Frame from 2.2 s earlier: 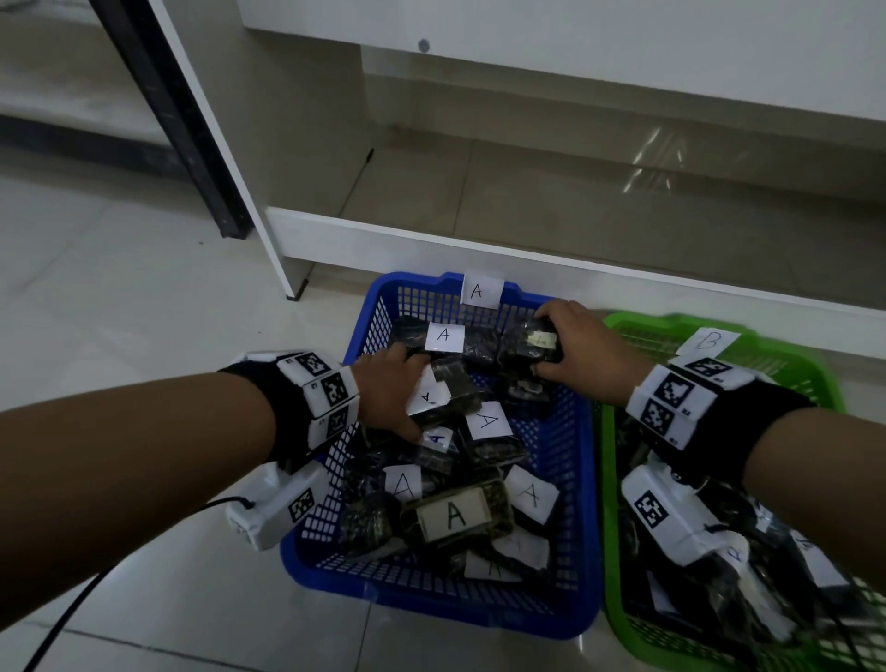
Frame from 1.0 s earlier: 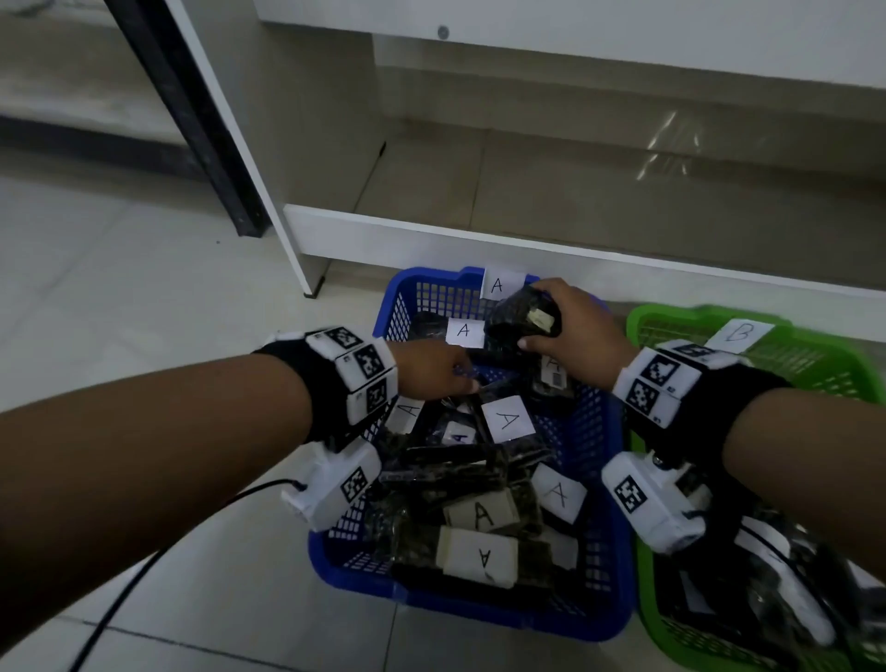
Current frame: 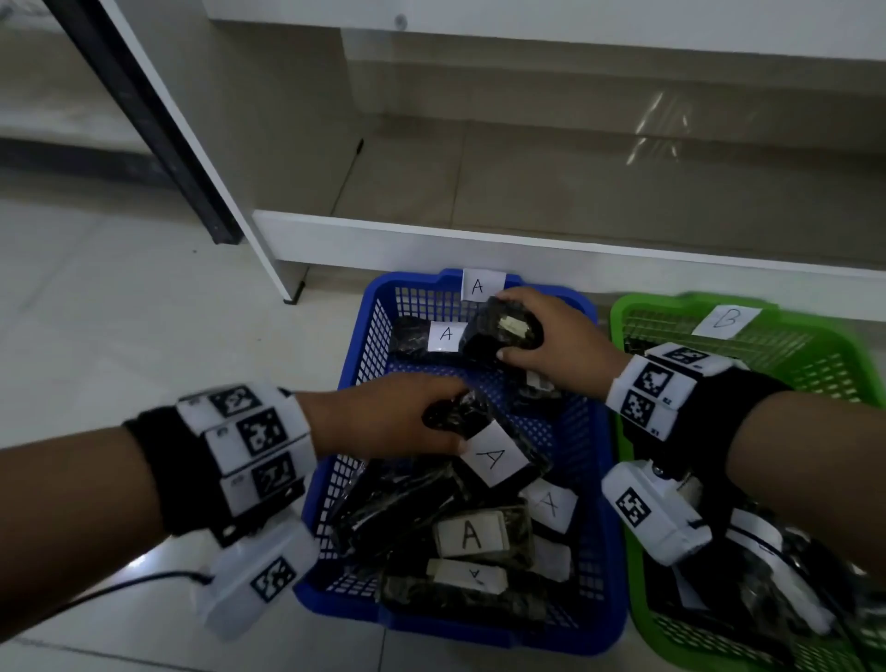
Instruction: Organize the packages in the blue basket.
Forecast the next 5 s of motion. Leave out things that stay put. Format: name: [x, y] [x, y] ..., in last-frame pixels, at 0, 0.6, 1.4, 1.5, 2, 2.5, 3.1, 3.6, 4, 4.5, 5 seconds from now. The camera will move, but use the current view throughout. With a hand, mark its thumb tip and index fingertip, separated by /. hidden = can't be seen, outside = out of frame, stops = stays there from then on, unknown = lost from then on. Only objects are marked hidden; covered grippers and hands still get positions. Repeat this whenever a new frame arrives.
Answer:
small black package with tiny yellow label: [503, 328] [486, 370] [480, 379] stops
black package with large white A label: [491, 450] [483, 445] [538, 415] [529, 424] [520, 429] [511, 431] [496, 428] [496, 428] [496, 428] [496, 428] [513, 429]
small black package with square white A label: [550, 504] [550, 504] [550, 504] [550, 504] [550, 504] [550, 504] [550, 504] [551, 473] [458, 318] [415, 378] [419, 384]
flat dark package with white A label: [446, 413] [411, 448] [420, 442] [417, 441] [416, 451] [419, 448] [412, 438] [413, 445] [415, 452] [413, 450] [379, 393]
left hand: [472, 443]/[477, 415] [421, 471]/[446, 444] [435, 471]/[464, 438] [435, 474]/[466, 441] [423, 476]/[463, 473] [428, 477]/[472, 463] [421, 467]/[440, 429] [425, 470]/[447, 438] [425, 474]/[442, 437] [418, 465]/[439, 436] [382, 349]/[402, 328]
right hand: [496, 355]/[495, 295] [480, 398]/[483, 352] [525, 418]/[520, 377] [521, 428]/[505, 395] [526, 406]/[505, 387] [516, 415]/[503, 397] [559, 466]/[531, 447] [537, 481]/[517, 449] [452, 320]/[438, 288] [416, 374]/[417, 353] [518, 445]/[513, 389]

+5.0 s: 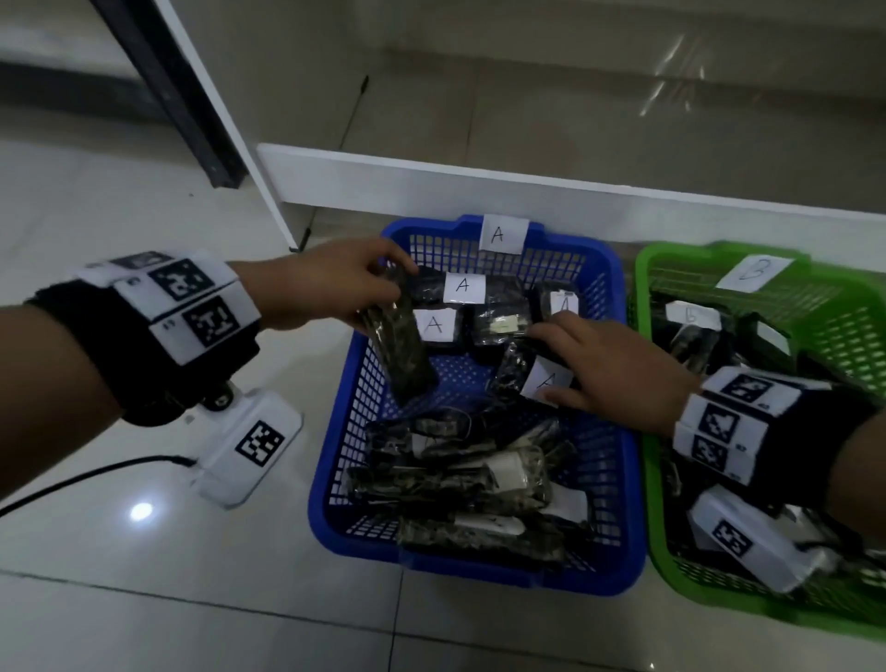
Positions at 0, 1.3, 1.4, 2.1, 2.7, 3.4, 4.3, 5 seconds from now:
black package with large white A label: [534, 377] [563, 332] [567, 330] [548, 378] [520, 377] [534, 387] [516, 392] [527, 397]
flat dark package with white A label: [397, 339] [411, 369] [411, 369] [423, 403] [448, 347] [464, 391] [466, 336] [450, 289]
left hand: [400, 293]/[421, 272] [390, 398]/[425, 327] [393, 411]/[426, 337] [407, 393]/[436, 381] [444, 365]/[415, 357] [464, 439]/[468, 359] [439, 366]/[461, 331] [439, 321]/[445, 302]
right hand: [537, 394]/[532, 339] [570, 329]/[564, 303] [572, 327]/[567, 300] [561, 357]/[534, 336] [529, 400]/[508, 374] [564, 361]/[543, 375] [539, 408]/[523, 395] [542, 405]/[561, 381]

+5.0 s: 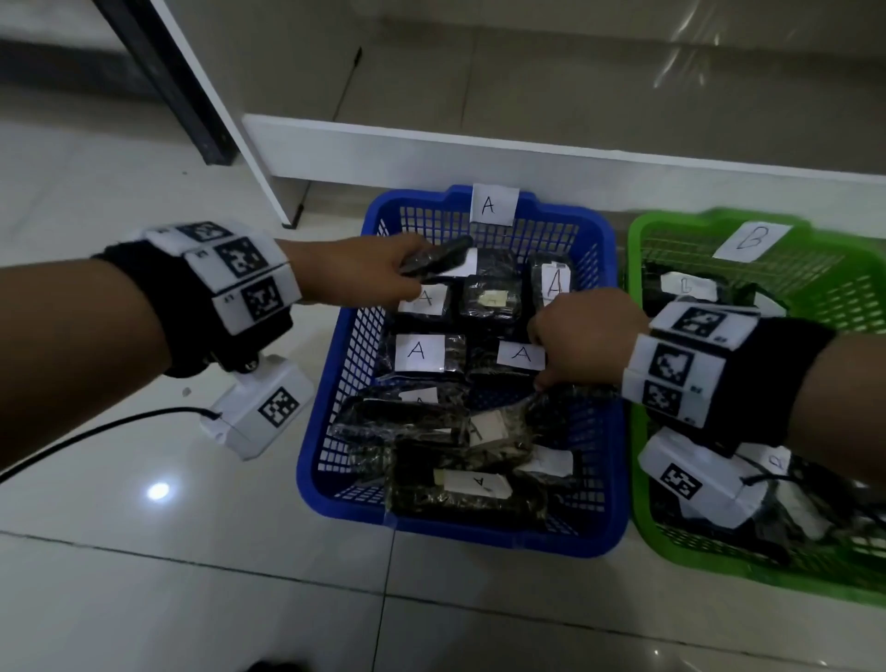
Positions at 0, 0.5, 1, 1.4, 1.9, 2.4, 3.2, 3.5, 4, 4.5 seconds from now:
camouflage package with bordered A label: hidden hidden [474, 433] [474, 433] [474, 433] [474, 433] [474, 433] [470, 438] [485, 443] [578, 333]
flat dark package with white A label: [438, 258] [435, 336] [437, 350] [448, 354] [441, 356] [434, 358] stops
small dark package with bold blue A label: hidden [565, 380] [561, 377] [530, 338] [508, 358] [511, 364] [518, 355] stops
black package with blue A on white label: [424, 353] [424, 353] [427, 349] [429, 346] [432, 342] [431, 318] [436, 314] [428, 311] stops
left hand: [426, 290]/[433, 272] [418, 363]/[451, 309] [417, 378]/[454, 311] [439, 355]/[438, 344] [425, 345]/[433, 328] [410, 306]/[444, 271] [410, 337]/[422, 313] [407, 415]/[409, 382] [418, 407]/[414, 369] [460, 419]/[485, 396]
right hand: [532, 376]/[552, 352] [519, 380]/[535, 359] [514, 357]/[512, 355] [547, 308]/[536, 304] [533, 366]/[509, 324] [531, 396]/[499, 360] [521, 398]/[520, 389] [498, 458]/[479, 399] [509, 431]/[497, 420] [602, 299]/[584, 302]

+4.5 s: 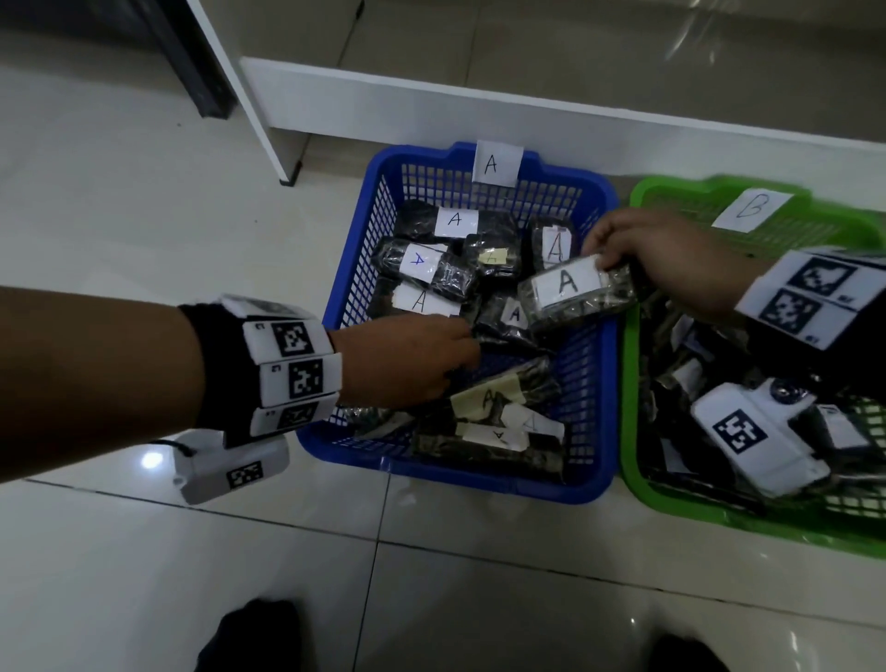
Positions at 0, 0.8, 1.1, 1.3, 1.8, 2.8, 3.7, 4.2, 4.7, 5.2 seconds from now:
camouflage package with bordered A label: [574, 291] [597, 314] [532, 368] [516, 360] [538, 362] [546, 338] [540, 373] [507, 378] [501, 383] [493, 389]
long camouflage package with yellow A label: [485, 396] [511, 369] [431, 259] [411, 305] [415, 320] [433, 328] stops
small dark package with faint red A label: [533, 424] [533, 424] [533, 424] [533, 424] [533, 424] [528, 409] [438, 373] [406, 359] [452, 364] [482, 422]
small camouflage package with white A label: [373, 406] [373, 406] [373, 406] [373, 406] [373, 406] [373, 406] [373, 406] [373, 406] [373, 406] [392, 414]
left hand: [455, 374]/[480, 354] [500, 374]/[521, 364] [421, 271]/[449, 263] [418, 312]/[434, 300] [416, 310]/[431, 291] [495, 409]/[512, 399] [397, 385]/[400, 323] [385, 367]/[403, 324] [434, 375]/[435, 346] [395, 443]/[418, 377]
right hand: [599, 258]/[582, 260] [610, 283]/[602, 285] [540, 330]/[542, 333] [531, 331]/[529, 328] [555, 339]/[545, 337] [542, 352]/[528, 305] [554, 394]/[517, 338] [538, 420]/[516, 344] [466, 381]/[454, 314] [482, 407]/[453, 384]

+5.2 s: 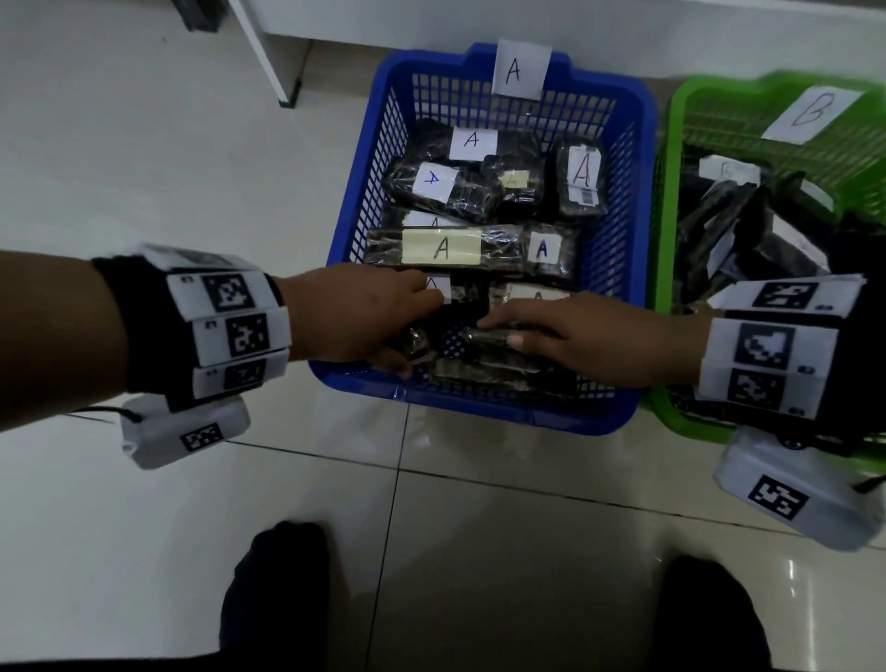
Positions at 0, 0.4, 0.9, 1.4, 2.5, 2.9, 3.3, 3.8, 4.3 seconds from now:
small dark package with faint red A label: [507, 344] [512, 345] [520, 325] [521, 331] [512, 316] [520, 306] [503, 306] [471, 330] [457, 332]
small camouflage package with white A label: [410, 344] [392, 347] [420, 331] [397, 343] [390, 349] [420, 354] [385, 341] [391, 352] [391, 352]
left hand: [414, 372]/[435, 307] [397, 330]/[412, 303] [419, 330]/[427, 296] [388, 338]/[428, 317] [404, 331]/[417, 320] [436, 334]/[443, 326] [408, 315]/[411, 312] [449, 313]/[461, 302] [452, 339]/[454, 315]
right hand: [504, 334]/[474, 311] [520, 383]/[481, 316] [536, 355]/[490, 295] [531, 365]/[493, 300] [526, 348]/[504, 288] [534, 330]/[515, 286] [520, 330]/[513, 289] [496, 342]/[501, 286] [496, 305]/[500, 282]

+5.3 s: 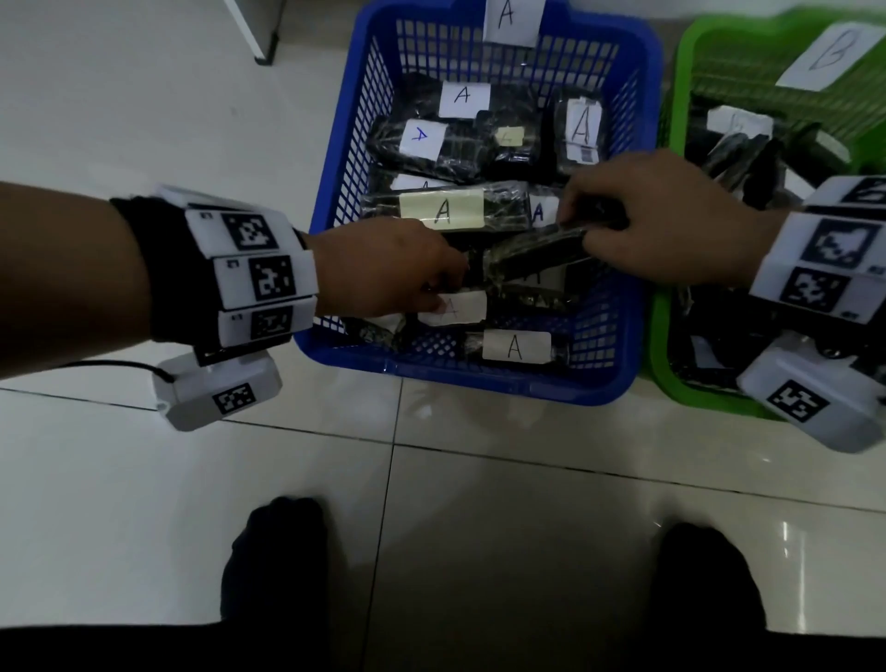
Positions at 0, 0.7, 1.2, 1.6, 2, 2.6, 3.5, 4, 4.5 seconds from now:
long camouflage package with white A label: [547, 249] [546, 267] [547, 272] [540, 238] [551, 219] [534, 248] stops
small dark package with faint red A label: [451, 309] [451, 307] [454, 308] [453, 317] [450, 333] [458, 326] [451, 319] [449, 317] [453, 336]
slim black package with white A label: [516, 346] [516, 346] [516, 346] [516, 346] [516, 346] [516, 346] [517, 343] [534, 336] [539, 309]
left hand: [449, 303]/[453, 284] [428, 292]/[440, 276] [431, 304]/[456, 268] [424, 328]/[474, 287] [436, 345]/[466, 307] [440, 320]/[460, 296] [434, 305]/[449, 288] [427, 301]/[440, 288] [426, 323]/[437, 317]
right hand: [577, 224]/[558, 216] [571, 249]/[549, 237] [576, 253]/[553, 241] [582, 212]/[554, 212] [580, 177]/[566, 197] [556, 203]/[535, 200] [532, 356]/[511, 329] [540, 341]/[552, 324] [557, 313]/[559, 295]

